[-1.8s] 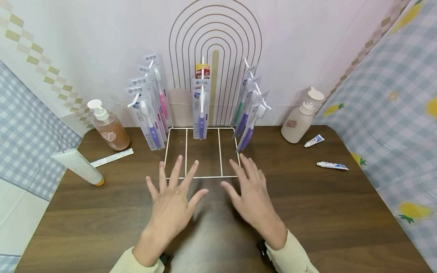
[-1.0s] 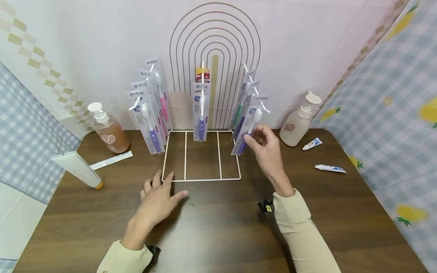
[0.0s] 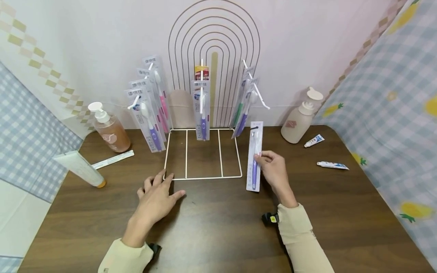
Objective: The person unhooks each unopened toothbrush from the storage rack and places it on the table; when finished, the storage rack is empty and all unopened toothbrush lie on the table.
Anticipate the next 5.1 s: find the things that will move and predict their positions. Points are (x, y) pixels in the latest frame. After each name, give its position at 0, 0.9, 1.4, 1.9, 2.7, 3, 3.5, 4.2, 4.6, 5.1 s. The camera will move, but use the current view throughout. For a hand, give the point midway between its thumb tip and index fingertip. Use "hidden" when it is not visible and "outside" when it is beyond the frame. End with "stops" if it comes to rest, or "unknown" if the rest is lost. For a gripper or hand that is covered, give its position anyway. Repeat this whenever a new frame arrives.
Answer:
packaged purple toothbrush: (255, 157) (251, 166) stops
packaged purple toothbrush: (245, 109) (245, 109) (245, 109) (245, 109) (241, 109) (245, 111) (264, 120) (268, 160) (266, 167) (264, 168)
left hand: (181, 182) (180, 181) (179, 180) (176, 179) (171, 176) stops
right hand: (257, 155) (255, 163) (255, 163) (254, 137) (247, 118) (252, 119) (268, 127) (272, 157) (270, 163) (270, 166)

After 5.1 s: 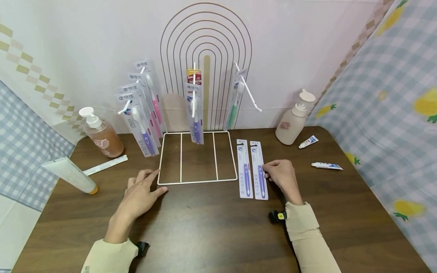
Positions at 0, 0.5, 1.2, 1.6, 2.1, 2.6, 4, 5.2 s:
packaged green toothbrush: (236, 100) (236, 100) (236, 100) (235, 100) (235, 102) (247, 104) (273, 170) (268, 170)
right hand: (265, 167) (265, 168) (254, 129) (242, 100) (239, 105) (253, 106) (273, 159) (270, 158)

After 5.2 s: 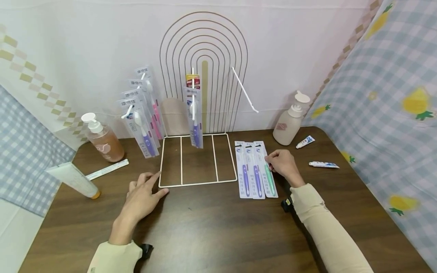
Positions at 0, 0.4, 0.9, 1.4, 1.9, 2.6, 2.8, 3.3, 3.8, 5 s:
packaged purple toothbrush: (195, 118) (195, 118) (195, 118) (195, 117) (202, 117) (245, 147) (263, 152) (276, 162) (274, 167) (274, 168)
right hand: (268, 159) (267, 156) (241, 138) (199, 122) (207, 117) (249, 136) (265, 139) (277, 150) (275, 157) (275, 154)

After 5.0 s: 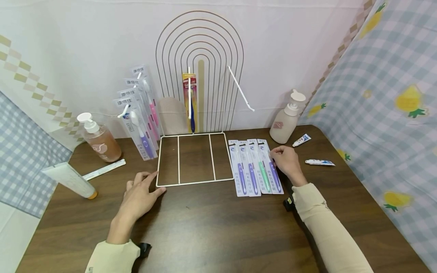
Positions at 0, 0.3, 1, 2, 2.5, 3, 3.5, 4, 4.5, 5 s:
blue toothbrush in yellow and red pack: (190, 103) (190, 103) (190, 103) (198, 102) (218, 128) (255, 147) (282, 163) (280, 168) (279, 169) (270, 169)
right hand: (272, 152) (254, 140) (200, 106) (204, 107) (224, 126) (258, 139) (283, 154) (281, 160) (282, 161) (251, 157)

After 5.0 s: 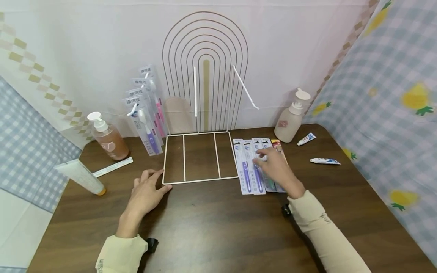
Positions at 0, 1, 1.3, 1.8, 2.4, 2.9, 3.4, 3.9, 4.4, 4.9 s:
packaged purple toothbrush: (144, 126) (144, 126) (146, 127) (156, 128) (172, 159) (167, 180) (158, 182) (155, 182) (155, 182) (148, 186)
left hand: (169, 177) (144, 136) (150, 135) (156, 135) (173, 158) (169, 174) (160, 176) (158, 178) (158, 179) (150, 152)
right hand: (255, 156) (231, 167) stops

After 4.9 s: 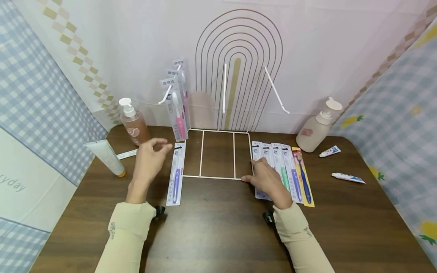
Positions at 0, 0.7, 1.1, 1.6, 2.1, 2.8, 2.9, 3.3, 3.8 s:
packaged pink toothbrush: (175, 110) (180, 108) (183, 111) (192, 129) (185, 157) (167, 172) stops
left hand: (171, 143) (176, 113) (178, 111) (187, 127) (182, 148) (167, 160) (166, 161) stops

